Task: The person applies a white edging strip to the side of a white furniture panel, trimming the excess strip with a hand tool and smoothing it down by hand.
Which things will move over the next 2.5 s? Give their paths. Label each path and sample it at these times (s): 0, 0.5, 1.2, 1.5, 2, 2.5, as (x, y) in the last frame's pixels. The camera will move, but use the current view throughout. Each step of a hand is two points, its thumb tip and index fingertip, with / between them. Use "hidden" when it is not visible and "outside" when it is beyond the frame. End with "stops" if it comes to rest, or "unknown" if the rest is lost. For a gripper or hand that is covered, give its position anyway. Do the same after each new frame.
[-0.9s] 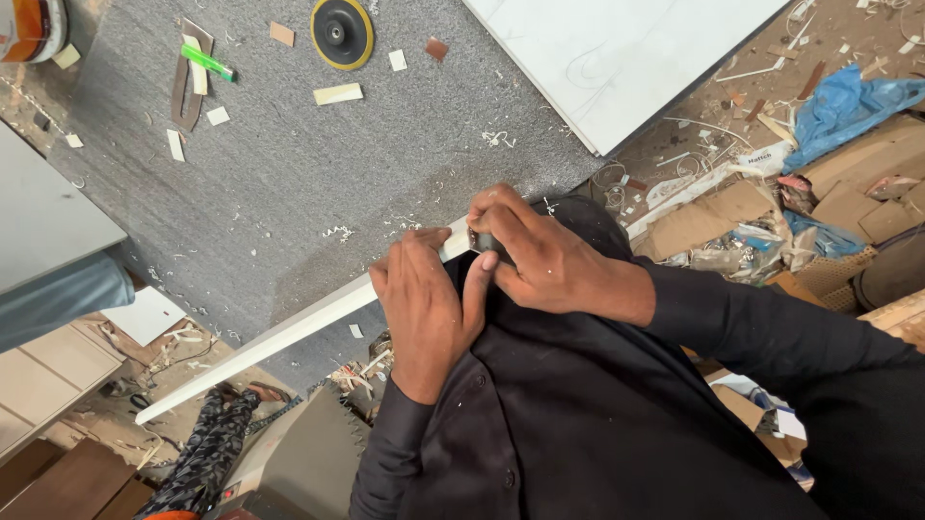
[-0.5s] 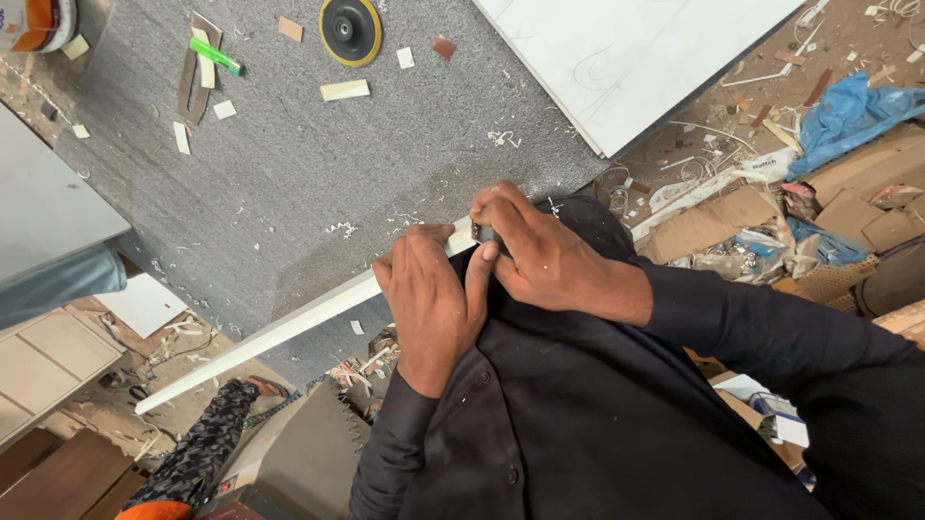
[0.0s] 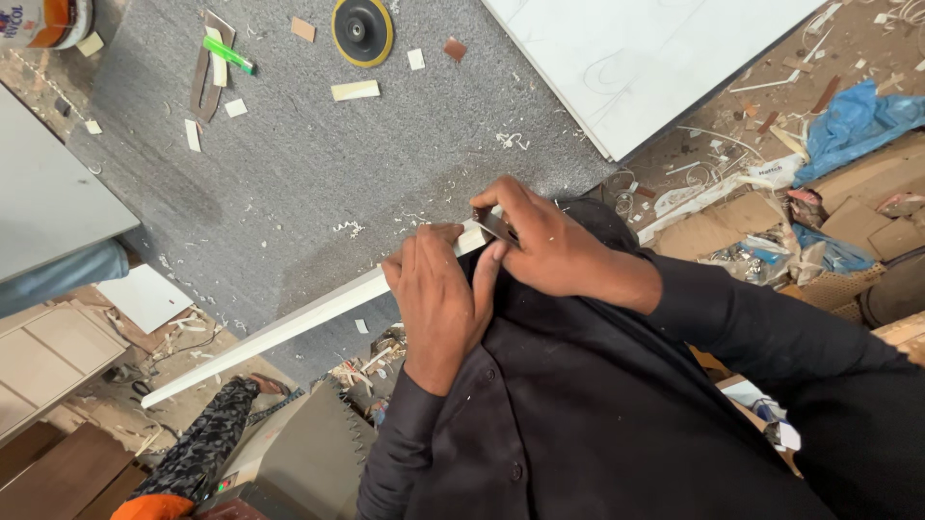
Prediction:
slotted metal plane blade: (496, 231) (517, 198) (554, 313) (529, 337) (472, 356) (454, 357)
long white panel with edging strip: (327, 308) (284, 325) (250, 371) (259, 376) (271, 403) (267, 397)
left hand: (498, 246)/(456, 231) (457, 255)/(437, 227) (431, 314)/(404, 278) (428, 315)/(416, 276) (443, 375)/(428, 321) (434, 358)/(426, 314)
right hand: (497, 240)/(486, 202) (506, 208)/(481, 183) (507, 291)/(522, 248) (506, 282)/(506, 248) (476, 317)/(498, 262) (461, 316)/(495, 259)

